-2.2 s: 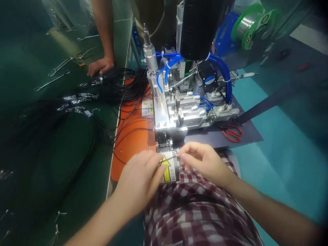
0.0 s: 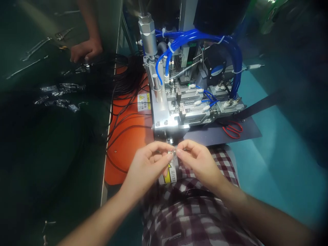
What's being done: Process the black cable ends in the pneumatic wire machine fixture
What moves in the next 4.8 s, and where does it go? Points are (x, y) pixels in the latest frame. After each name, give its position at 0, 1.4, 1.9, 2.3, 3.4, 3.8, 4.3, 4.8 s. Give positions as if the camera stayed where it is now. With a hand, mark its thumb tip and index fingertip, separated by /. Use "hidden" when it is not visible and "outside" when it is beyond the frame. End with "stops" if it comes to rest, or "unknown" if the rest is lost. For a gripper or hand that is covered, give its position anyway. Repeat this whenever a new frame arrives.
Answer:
black cable with stripped colored wire ends: (171, 152) (171, 157) (172, 156) (170, 162) (168, 148) (166, 153) (167, 149) (167, 148)
left hand: (174, 155)/(174, 154) (175, 157)/(169, 156) (177, 158)/(172, 155) (168, 162)/(171, 169) (170, 148)/(166, 154) (167, 147)/(165, 155) (170, 150)/(166, 158) (171, 149)/(166, 157)
right hand: (174, 150)/(178, 155) (175, 153)/(179, 157) (179, 153)/(180, 157) (182, 160)/(179, 168) (172, 146)/(173, 151) (170, 154)/(173, 160) (170, 146)/(172, 150) (169, 145)/(172, 149)

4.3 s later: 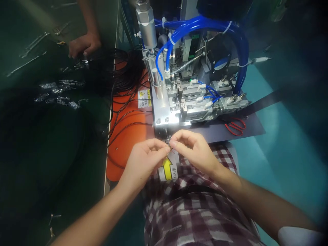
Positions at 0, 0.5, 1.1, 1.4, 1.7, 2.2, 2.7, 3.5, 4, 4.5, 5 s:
black cable with stripped colored wire ends: (168, 146) (168, 146) (171, 146) (170, 146) (172, 146) (171, 145) (172, 146) (172, 146) (173, 145) (173, 146) (173, 140)
left hand: (171, 148)/(167, 156) (172, 146)/(167, 154) (174, 145)/(170, 153) (172, 144)/(168, 151) (173, 146)/(170, 152) (172, 145)/(168, 152) (173, 147)/(168, 153) (173, 146)/(169, 153) (176, 146)/(171, 153) (176, 146)/(171, 153) (169, 142)/(172, 142)
right hand: (170, 143)/(172, 147) (170, 143)/(172, 146) (174, 146)/(176, 147) (171, 146)/(175, 149) (173, 145)/(176, 149) (173, 145)/(175, 149) (174, 145)/(176, 149) (175, 144)/(177, 149) (174, 142)/(177, 148) (175, 144)/(176, 148) (177, 136)/(180, 144)

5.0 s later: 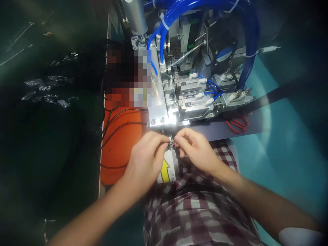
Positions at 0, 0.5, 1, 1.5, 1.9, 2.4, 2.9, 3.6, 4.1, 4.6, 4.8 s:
left hand: (165, 145)/(169, 144) (158, 145)/(168, 140) stops

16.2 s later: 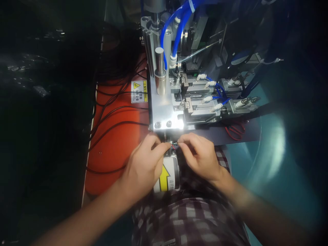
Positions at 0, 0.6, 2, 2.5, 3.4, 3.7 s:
right hand: (182, 144)/(180, 146) (178, 147)/(178, 149) (179, 144)/(179, 149) (176, 143)/(176, 146) (175, 149)/(176, 153) (177, 147)/(177, 151)

